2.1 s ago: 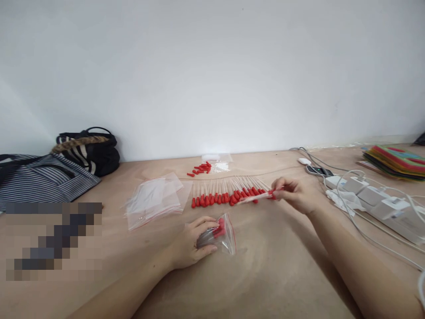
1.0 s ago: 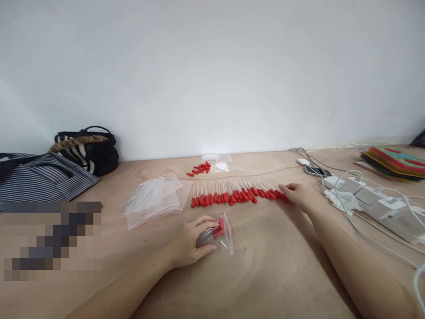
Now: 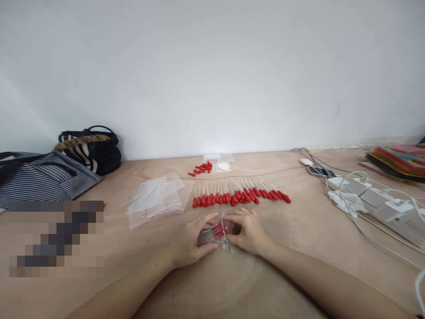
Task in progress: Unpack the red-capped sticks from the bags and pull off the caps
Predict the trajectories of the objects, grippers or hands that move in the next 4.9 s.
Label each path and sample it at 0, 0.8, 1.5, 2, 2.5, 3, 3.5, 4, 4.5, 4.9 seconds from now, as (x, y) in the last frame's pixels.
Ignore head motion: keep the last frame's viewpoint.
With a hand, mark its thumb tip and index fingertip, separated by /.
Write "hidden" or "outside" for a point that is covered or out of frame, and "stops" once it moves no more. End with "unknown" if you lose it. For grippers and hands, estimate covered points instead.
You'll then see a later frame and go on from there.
clear zip bag: (216, 234) (217, 237) (218, 237) (218, 237) (217, 237) (218, 237) (217, 236) (219, 238) (210, 248) (195, 248)
bunch of red-capped sticks: (216, 231) (221, 236) (230, 231) (272, 181) (263, 189) (261, 190) (264, 190) (264, 190) (264, 190) hidden
red-capped stick: hidden hidden hidden (219, 232) (219, 232) (219, 232) (220, 233) (248, 228) (249, 229) (262, 219)
left hand: (215, 245)/(219, 215) (216, 248)/(220, 218) (215, 248)/(219, 218) (214, 247)/(219, 219) (215, 247)/(219, 219) (215, 247)/(219, 219) (215, 248)/(220, 220) (217, 259)/(221, 223) (202, 228)/(201, 219) (189, 228)/(189, 228)
right hand: (224, 238)/(222, 225) (226, 246)/(225, 231) (239, 236)/(236, 233) (272, 183)/(274, 183) (261, 191)/(262, 193) (257, 195)/(257, 197) (227, 236)/(226, 234) (261, 229)/(260, 228) (259, 234)/(260, 231) (270, 221)/(272, 223)

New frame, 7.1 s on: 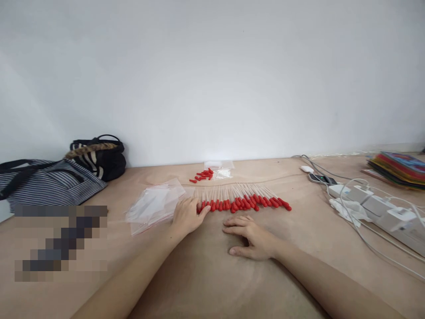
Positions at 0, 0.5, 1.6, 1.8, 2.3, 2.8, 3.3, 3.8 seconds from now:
pile of empty zip bags: (157, 206) (157, 206) (157, 206) (157, 206) (157, 206) (145, 208) stops
red cap: (199, 208) (196, 207) (216, 231) (207, 224) (185, 204) (180, 204) (175, 204) (175, 204)
clear stick: (197, 194) (193, 197) (223, 231) (229, 225) (229, 216) (230, 213) (241, 199) (228, 197)
left hand: (208, 206)/(199, 211) (200, 213)/(199, 218) (216, 230)/(215, 236) (209, 225)/(208, 231) (186, 202)/(188, 201) (187, 203)/(186, 201) (218, 207)/(221, 201) (227, 209)/(229, 200)
right hand: (232, 257)/(221, 232) (234, 229)/(231, 220) (225, 231)/(226, 235) (231, 226)/(229, 229) (237, 220)/(229, 220) (238, 221)/(228, 218) (247, 203)/(239, 200) (233, 201)/(226, 199)

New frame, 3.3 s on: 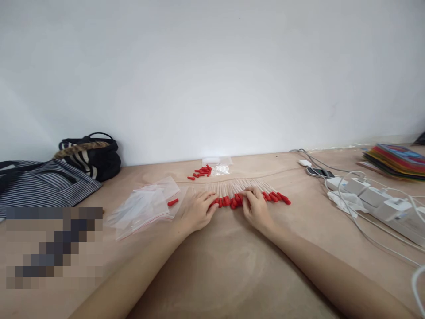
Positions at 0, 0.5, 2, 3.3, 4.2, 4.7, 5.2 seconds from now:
clear stick: (240, 195) (226, 194) (229, 194) (229, 194) hidden hidden hidden
red cap: hidden hidden (187, 213) (216, 230) (177, 208) stops
clear stick: hidden hidden (196, 199) (225, 230) (224, 195) hidden hidden
red cap: hidden hidden hidden (190, 205) (190, 205) (189, 206) (204, 227)
clear stick: hidden hidden hidden (196, 193) (196, 193) (195, 194) (222, 224)
left hand: (217, 204)/(220, 198) (226, 206)/(228, 197) (187, 214)/(188, 214) (211, 228)/(213, 234) (184, 206)/(182, 206) (191, 206)/(189, 207) (198, 228)/(202, 226)
right hand: (246, 199)/(238, 196) (232, 198)/(225, 195) (239, 217)/(234, 207) (231, 229)/(229, 234) (225, 195)/(225, 198) (236, 213)/(235, 215) (237, 232)/(231, 221)

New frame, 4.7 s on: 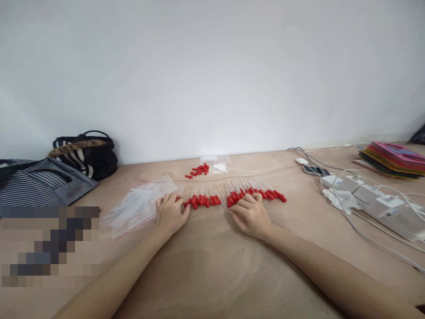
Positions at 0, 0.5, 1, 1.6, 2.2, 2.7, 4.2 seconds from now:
red cap: (187, 204) (201, 225) (217, 228) (217, 232) (173, 202) hidden hidden
clear stick: (193, 192) (219, 222) (224, 227) (224, 232) (227, 204) (221, 192) hidden
red cap: hidden hidden hidden (194, 201) (194, 201) (190, 203) (216, 230)
clear stick: hidden hidden hidden hidden hidden (196, 191) (224, 230)
left hand: (189, 204)/(186, 205) (195, 226)/(198, 224) (216, 235)/(220, 227) (212, 230)/(217, 235) (176, 200)/(181, 194) (191, 202)/(190, 199) (218, 233)/(220, 229)
right hand: (233, 211)/(232, 213) (233, 229)/(228, 219) (228, 228)/(226, 227) (229, 232)/(226, 233) (236, 210)/(230, 207) (223, 193)/(221, 196) (226, 228)/(225, 231)

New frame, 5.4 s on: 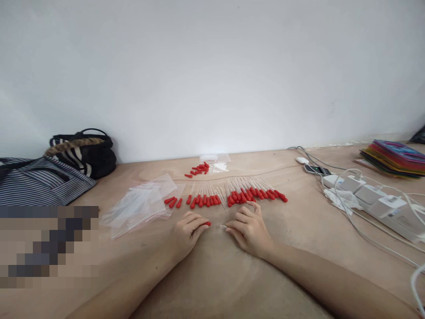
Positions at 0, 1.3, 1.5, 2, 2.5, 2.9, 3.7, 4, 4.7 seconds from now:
red cap: (208, 224) (172, 200) hidden hidden hidden hidden hidden hidden hidden
clear stick: (226, 227) (223, 194) hidden hidden hidden hidden hidden hidden hidden
red cap: (189, 199) (189, 199) (185, 201) (212, 231) (215, 231) (216, 233) (176, 195) (167, 200) hidden
clear stick: (193, 188) (193, 188) (192, 189) (223, 225) (223, 230) (222, 233) (226, 218) (228, 209) (221, 193)
left hand: (206, 224)/(210, 224) (188, 197)/(183, 202) (187, 196)/(183, 201) (208, 233)/(206, 234) (216, 234)/(217, 231) (214, 231)/(213, 237) (173, 199)/(179, 193) (174, 201)/(171, 196) (194, 204)/(191, 207)
right hand: (229, 226)/(227, 229) (224, 192)/(224, 195) (233, 207)/(233, 210) (226, 236)/(223, 219) (224, 230)/(222, 230) (224, 233)/(223, 233) (230, 220)/(231, 224) (231, 209)/(232, 216) (222, 189)/(225, 191)

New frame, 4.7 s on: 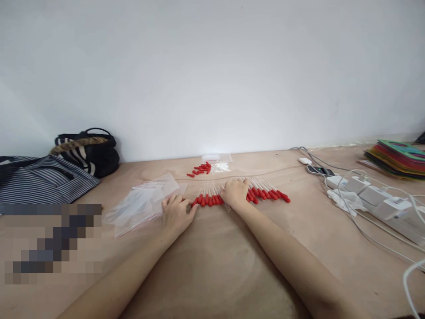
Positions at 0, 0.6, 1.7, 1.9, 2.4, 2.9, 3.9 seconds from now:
red cap: (194, 203) (212, 229) (217, 231) (207, 221) (172, 200) hidden hidden
clear stick: (200, 191) (227, 225) (226, 231) (229, 225) (229, 194) (224, 194) hidden
red cap: hidden (200, 199) (200, 199) (200, 199) (200, 199) (200, 199) (190, 195)
left hand: (196, 203)/(193, 206) (208, 229)/(210, 229) (216, 230)/(216, 235) (208, 222)/(209, 224) (174, 197)/(175, 195) (199, 201)/(200, 196) (186, 199)/(190, 194)
right hand: (224, 189)/(227, 191) (233, 230)/(231, 217) (228, 230)/(228, 232) (233, 224)/(231, 227) (231, 195)/(231, 199) (225, 186)/(227, 191) (240, 214)/(238, 216)

